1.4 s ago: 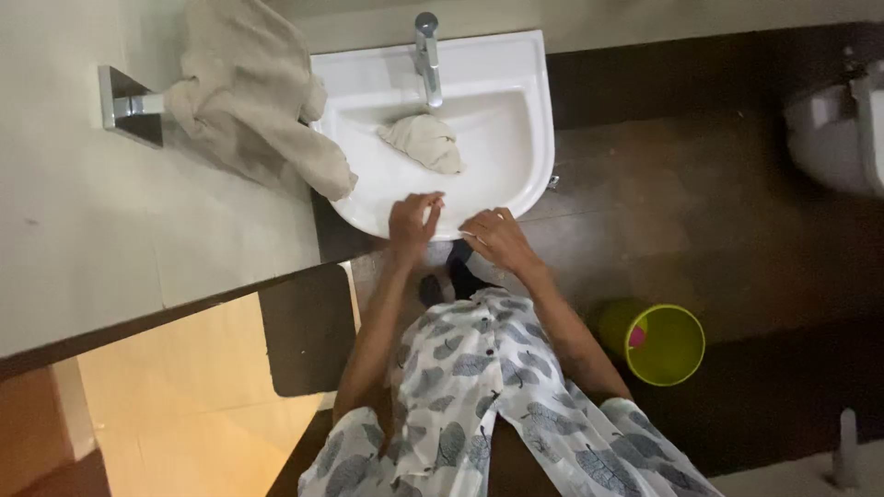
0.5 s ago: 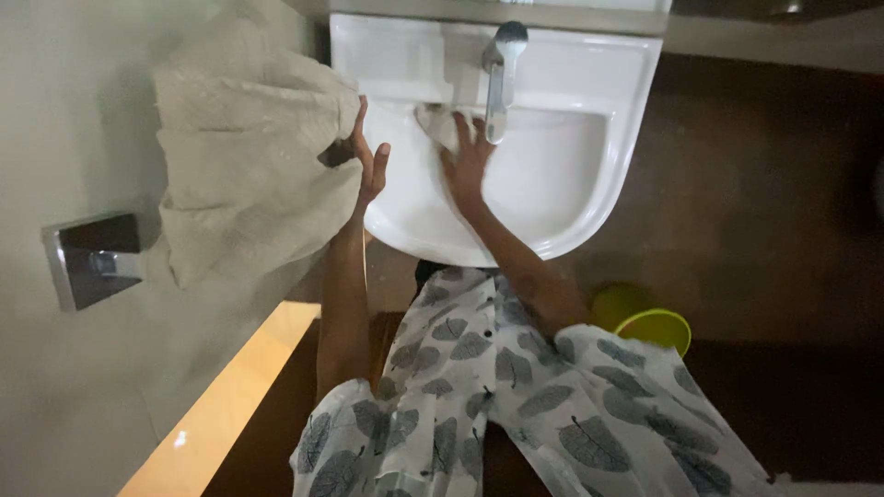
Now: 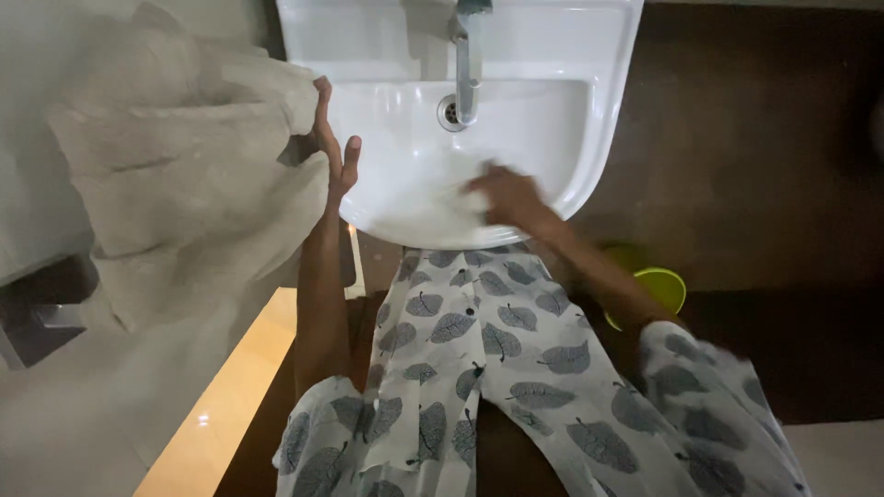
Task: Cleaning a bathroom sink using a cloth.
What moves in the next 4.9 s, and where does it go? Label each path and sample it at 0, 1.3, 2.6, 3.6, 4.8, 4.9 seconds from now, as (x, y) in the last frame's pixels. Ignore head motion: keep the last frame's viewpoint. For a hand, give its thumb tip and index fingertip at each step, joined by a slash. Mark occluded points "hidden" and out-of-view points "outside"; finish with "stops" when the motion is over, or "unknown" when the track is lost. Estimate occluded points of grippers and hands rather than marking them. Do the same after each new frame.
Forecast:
small off-white cleaning cloth: (453, 197) (385, 205) (433, 55) (413, 22) (335, 134) (366, 173)
left hand: (356, 139)/(321, 87) (326, 166)/(308, 115) (332, 146)/(308, 119) (331, 152)/(301, 116) (316, 139)/(302, 114) (317, 138)/(309, 113)
right hand: (485, 222)/(464, 189) (376, 215)/(373, 173) (465, 108)/(441, 77) (415, 70)/(426, 28) (351, 160)/(314, 129) (385, 198)/(347, 174)

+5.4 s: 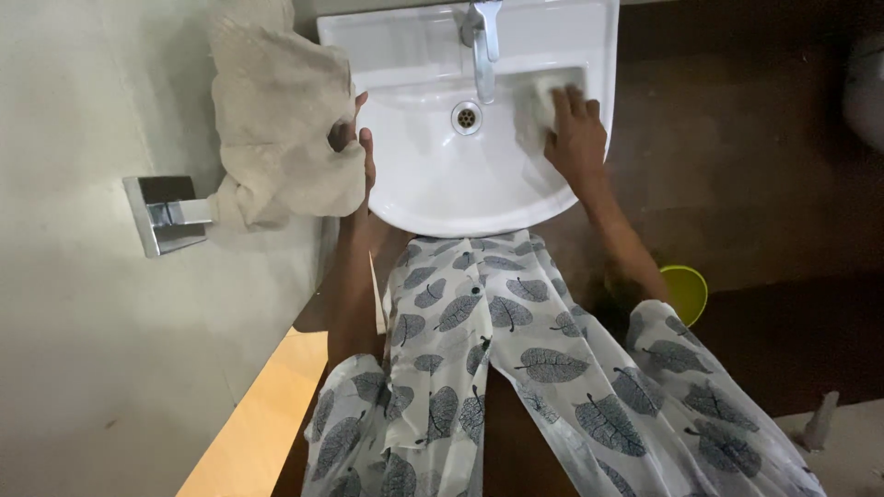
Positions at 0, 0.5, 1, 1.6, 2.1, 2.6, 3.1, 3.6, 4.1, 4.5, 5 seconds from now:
small off-white cleaning cloth: (544, 113) (414, 127) (507, 220) (509, 180) (452, 135) (482, 155) (530, 162) (514, 169) (518, 179) (417, 121) (363, 50)
left hand: (370, 128)/(362, 102) (365, 125)/(356, 96) (380, 136)/(381, 116) (493, 162)/(496, 165) (479, 150)/(453, 133) (491, 167)/(475, 148) (477, 172)/(454, 145) (491, 164)/(479, 148) (524, 215)/(525, 171) (446, 209)/(400, 157) (395, 151)/(348, 125)
right hand: (550, 139)/(547, 105) (421, 149)/(411, 115) (517, 219)/(493, 201) (531, 204)/(527, 161) (537, 182)/(537, 166) (492, 189)/(488, 165) (560, 155)/(532, 146) (578, 159)/(544, 153) (548, 166)/(515, 164) (412, 141)/(420, 103) (354, 128)/(346, 91)

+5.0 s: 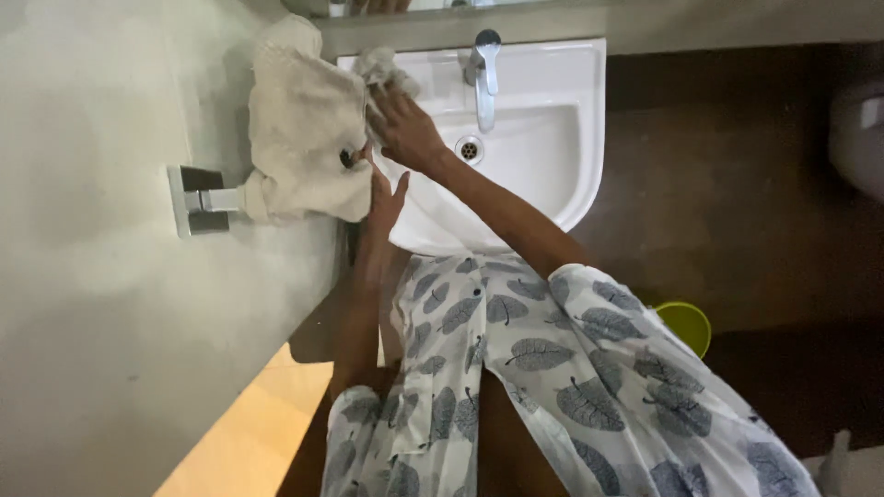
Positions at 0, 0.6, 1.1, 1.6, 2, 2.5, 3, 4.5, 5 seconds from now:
small off-white cleaning cloth: (383, 80) (435, 86) (495, 185) (567, 69) (506, 80) (513, 125) (431, 116) (425, 188) (526, 154)
left hand: (407, 170)/(366, 144) (395, 177)/(386, 153) (391, 173)/(387, 153) (412, 181)/(403, 143) (415, 175)/(390, 135) (400, 142)/(375, 109) (372, 138)/(352, 105) (402, 152)/(399, 127) (407, 148)/(406, 138)
right hand: (370, 148)/(365, 115) (404, 118)/(437, 79) (497, 181)/(509, 158) (530, 109)/(559, 74) (466, 133)/(489, 92) (518, 140)/(536, 108) (434, 130)/(440, 88) (417, 221)/(410, 188) (475, 178)/(498, 147)

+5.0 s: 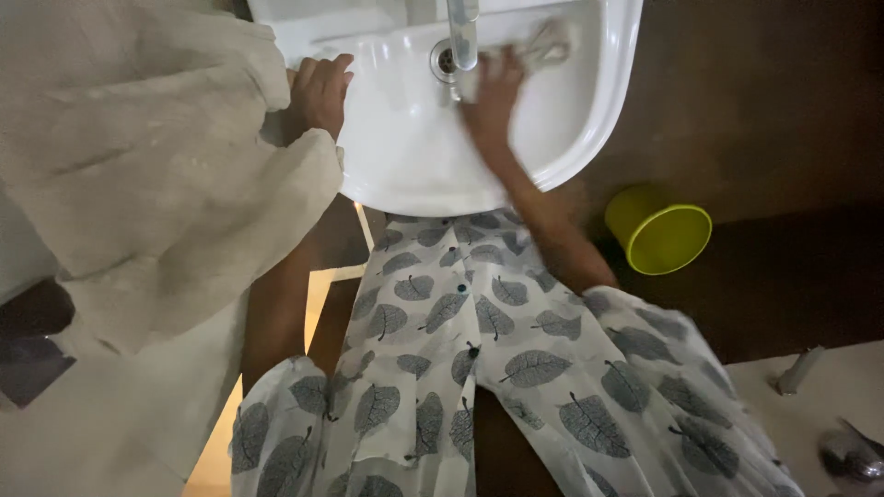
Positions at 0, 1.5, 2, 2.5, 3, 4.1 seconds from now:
small off-white cleaning cloth: (522, 58) (480, 115) (355, 80) (535, 64) (358, 84) (373, 167)
left hand: (353, 73)/(349, 60) (345, 67)/(346, 45) (330, 69)/(337, 41) (368, 98)/(358, 86) (349, 93)/(338, 50) (361, 85)/(353, 72)
right hand: (455, 94)/(483, 50) (467, 163)/(470, 115) (358, 115)/(351, 56) (531, 102)/(532, 58) (351, 108)/(364, 64) (389, 198)/(375, 157)

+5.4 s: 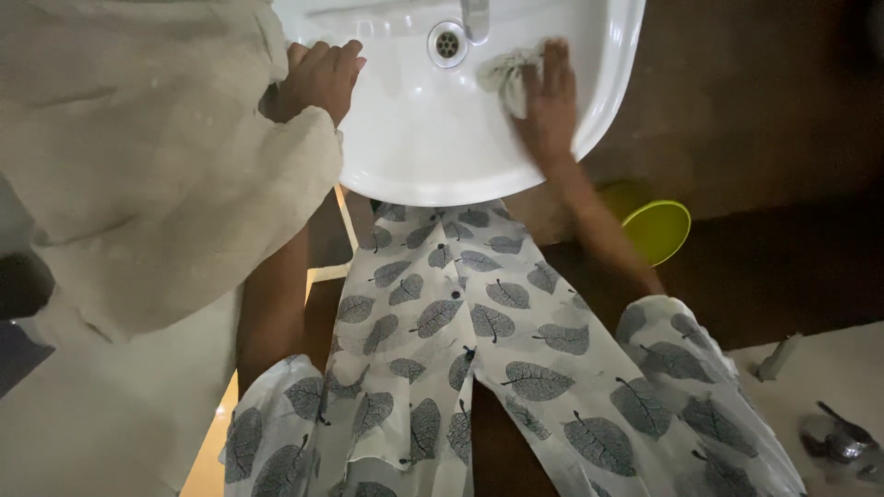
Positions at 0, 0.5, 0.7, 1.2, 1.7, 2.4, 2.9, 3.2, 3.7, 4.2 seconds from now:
small off-white cleaning cloth: (514, 79) (421, 162) (512, 115) (379, 171) (566, 168) (558, 175) (509, 159) (513, 145) outside outside
left hand: (361, 63)/(354, 49) (354, 69)/(352, 42) (356, 67)/(352, 46) (342, 61)/(353, 45) (362, 75)/(355, 52) (549, 214)/(545, 182) (483, 138)/(472, 137) (446, 135)/(432, 116) (490, 141)/(466, 85) (505, 130)/(486, 71)
right hand: (506, 102)/(517, 71) (441, 197)/(420, 158) (507, 143)/(510, 106) (387, 164)/(373, 143) (617, 147)/(573, 135) (605, 175)/(586, 145) (528, 182)/(525, 176) (541, 204)/(557, 167) (476, 48)/outside (484, 9)/outside

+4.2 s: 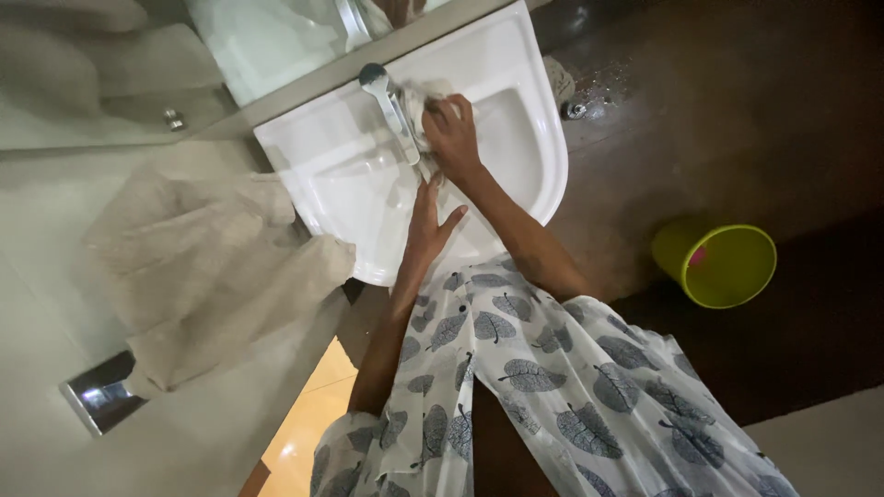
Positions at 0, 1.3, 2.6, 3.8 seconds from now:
small off-white cleaning cloth: (430, 113) (507, 57) (503, 120) (503, 121)
left hand: (466, 207)/(440, 170) (351, 193)/(307, 151) (353, 194)/(316, 155) (364, 193)/(355, 184)
right hand: (427, 131)/(423, 108) (491, 94)/(516, 46) (513, 85)/(522, 55) (501, 91)/(515, 65)

